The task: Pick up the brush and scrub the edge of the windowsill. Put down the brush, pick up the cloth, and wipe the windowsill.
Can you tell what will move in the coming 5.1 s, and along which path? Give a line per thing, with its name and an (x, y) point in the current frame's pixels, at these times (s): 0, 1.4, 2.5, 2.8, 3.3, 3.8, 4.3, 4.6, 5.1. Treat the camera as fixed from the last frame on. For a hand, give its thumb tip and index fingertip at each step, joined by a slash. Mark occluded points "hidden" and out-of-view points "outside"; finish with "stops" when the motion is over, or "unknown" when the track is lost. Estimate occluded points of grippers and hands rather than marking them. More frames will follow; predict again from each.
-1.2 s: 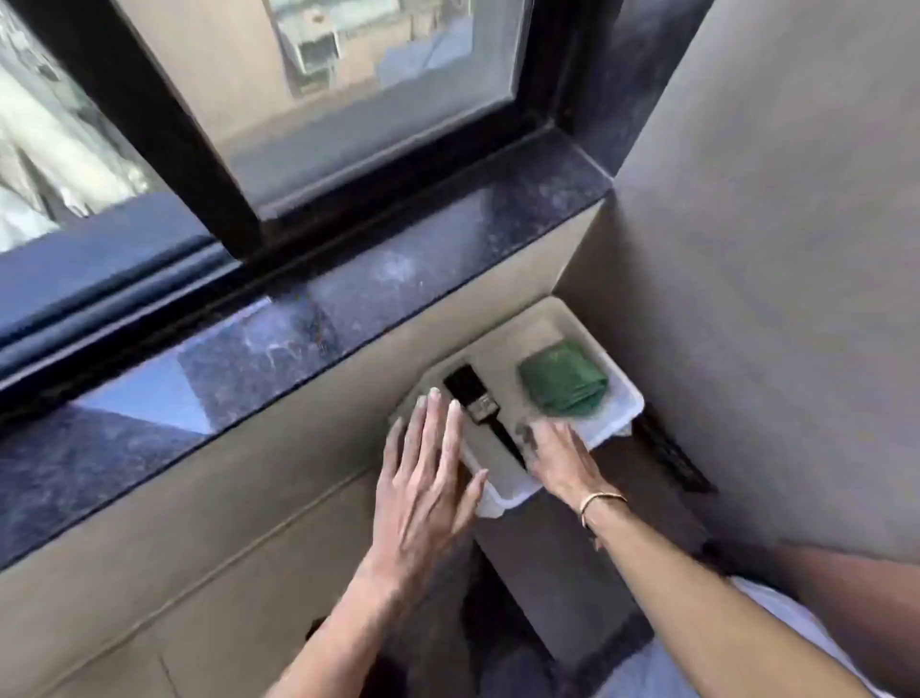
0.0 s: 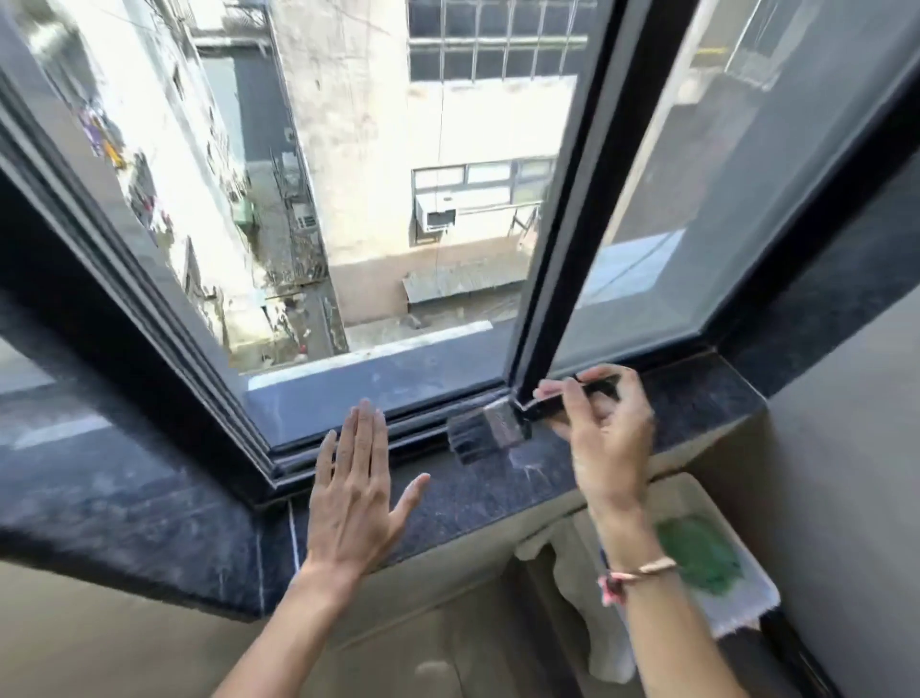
black paintbrush: (509, 422) (699, 438) (608, 561) stops
green cloth: (699, 554) (699, 554) (699, 554) (684, 538) (701, 569) (481, 454) (453, 397) (421, 407) (408, 416)
left hand: (419, 473)/(369, 419) (530, 505)/(481, 439) (615, 591)/(582, 544) (615, 590)/(581, 543) (646, 589)/(613, 523) (352, 449)/(306, 421) (350, 460)/(314, 427) (345, 464)/(313, 430) (346, 470)/(314, 431)
right hand: (566, 380)/(577, 378) (753, 495)/(763, 501) (635, 593)/(628, 590) (667, 555)/(679, 520) (700, 552)/(701, 541) (475, 439)/(481, 418) (408, 398)/(429, 378) (406, 416)/(415, 393) (400, 420)/(406, 394)

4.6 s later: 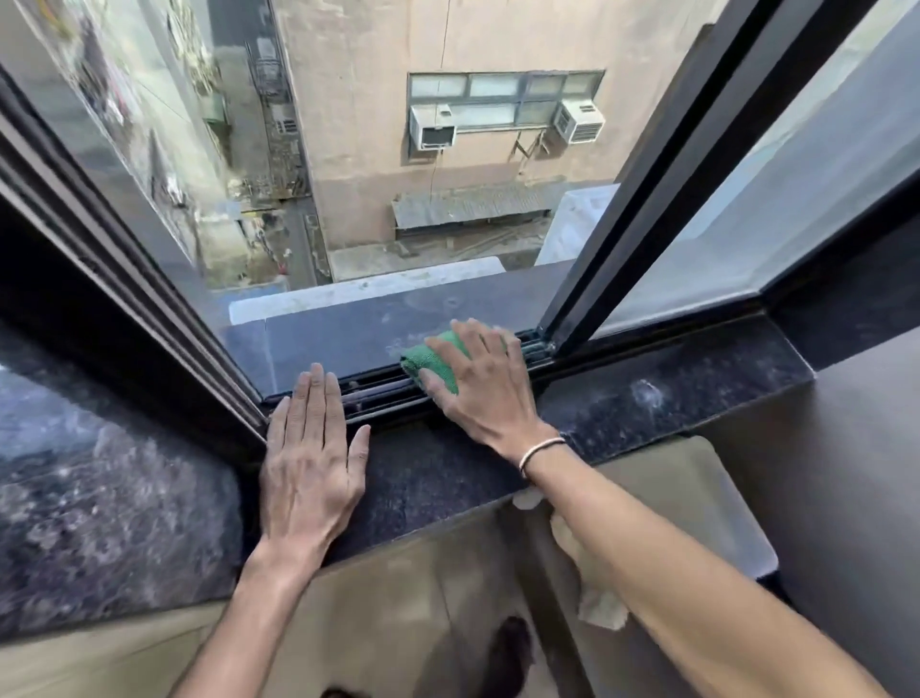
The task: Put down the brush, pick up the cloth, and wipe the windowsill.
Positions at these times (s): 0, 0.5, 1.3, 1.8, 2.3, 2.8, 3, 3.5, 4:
green cloth: (446, 361) (430, 370) (714, 388) (533, 415) (643, 376) (456, 442) (590, 395) (511, 470) (742, 536)
left hand: (357, 424)/(318, 381) (359, 432)/(320, 383) (398, 452)/(369, 399) (400, 450)/(372, 398) (397, 451)/(374, 398) (391, 449)/(375, 398) (395, 450)/(375, 400) (417, 452)/(394, 402) (736, 530)/(712, 503)
right hand: (430, 372)/(438, 344) (422, 375)/(427, 344) (741, 357)/(730, 349) (499, 413)/(514, 375) (624, 386)/(636, 364) (431, 462)/(446, 427) (572, 407)/(584, 388) (505, 519)/(497, 458) (777, 522)/(731, 511)

